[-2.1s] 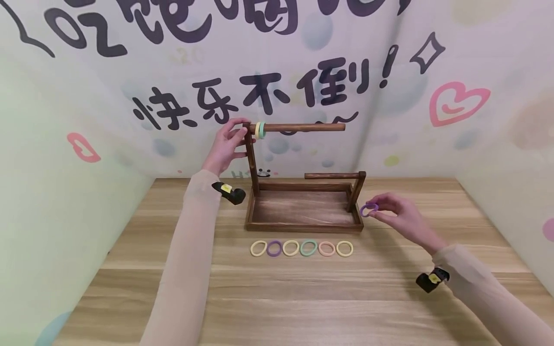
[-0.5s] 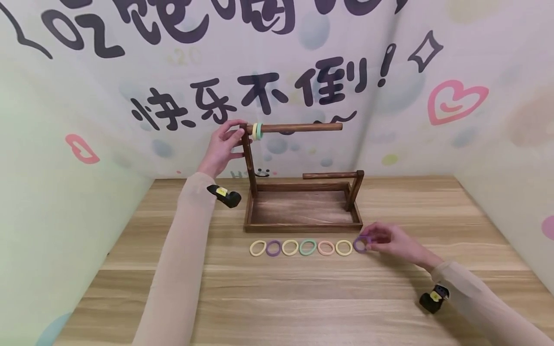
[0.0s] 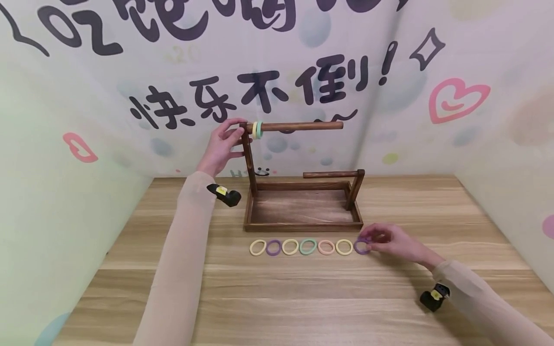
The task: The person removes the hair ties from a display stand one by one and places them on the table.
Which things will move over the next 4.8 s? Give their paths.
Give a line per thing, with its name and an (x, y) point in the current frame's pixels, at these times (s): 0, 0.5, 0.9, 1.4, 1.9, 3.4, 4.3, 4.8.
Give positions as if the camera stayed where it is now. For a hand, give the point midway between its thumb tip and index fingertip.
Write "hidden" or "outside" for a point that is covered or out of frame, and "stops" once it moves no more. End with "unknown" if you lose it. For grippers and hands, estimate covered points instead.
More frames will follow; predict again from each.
right hand: (362, 241) (366, 219) (364, 204) (357, 188) (352, 176) (324, 135) (299, 120) (281, 122)

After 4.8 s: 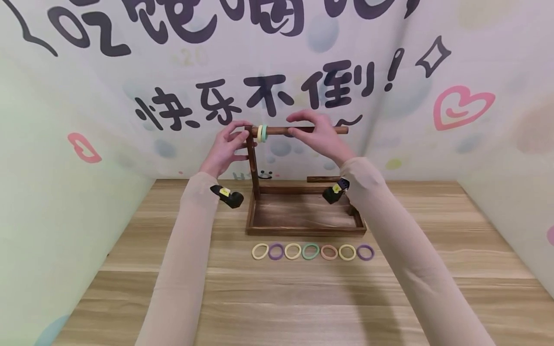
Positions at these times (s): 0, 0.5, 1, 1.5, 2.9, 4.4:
mint green hair tie: (264, 133) (264, 133) (264, 132) (266, 131) (288, 127) (323, 128)
right hand: (287, 126) (268, 128) (262, 131) (264, 130) (285, 127) (319, 129)

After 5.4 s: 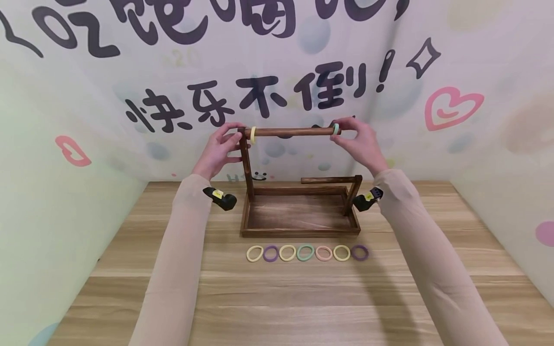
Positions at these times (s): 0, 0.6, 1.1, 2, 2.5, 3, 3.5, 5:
mint green hair tie: (336, 130) (348, 135) (359, 148) (374, 176) (375, 191) (377, 205) (380, 219) (377, 250)
right hand: (332, 130) (345, 135) (356, 147) (370, 176) (373, 191) (375, 204) (378, 219) (379, 246)

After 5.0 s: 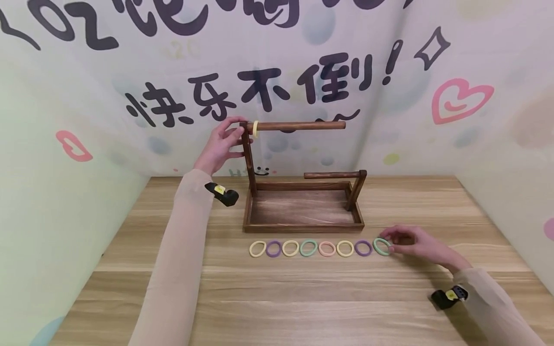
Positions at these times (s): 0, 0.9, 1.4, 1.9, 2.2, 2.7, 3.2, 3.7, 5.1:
right hand: (383, 242) (378, 222) (378, 203) (379, 180) (375, 169) (369, 152) (361, 133) (337, 121) (278, 126)

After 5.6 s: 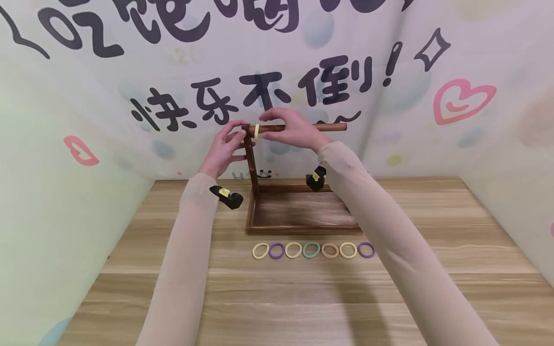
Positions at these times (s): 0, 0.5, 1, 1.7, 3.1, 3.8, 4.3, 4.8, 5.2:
pale yellow hair tie: (257, 132) (257, 132) (257, 130) (263, 126) (293, 125) (312, 123) (323, 123) (343, 124) (353, 126)
right hand: (261, 129) (256, 128) (256, 128) (261, 126) (291, 125) (309, 125) (321, 124) (341, 124) (351, 126)

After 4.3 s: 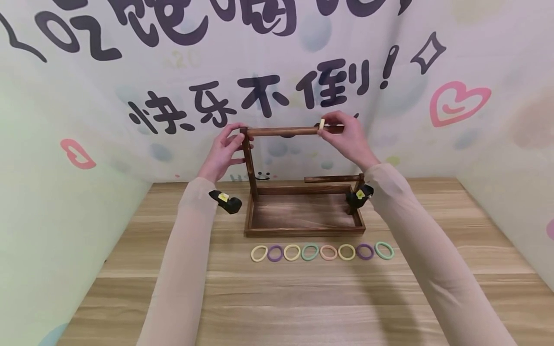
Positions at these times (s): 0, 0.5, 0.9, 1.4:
pale yellow hair tie: (321, 125) (341, 126) (350, 129) (366, 141)
right hand: (319, 127) (339, 126) (349, 128) (364, 142)

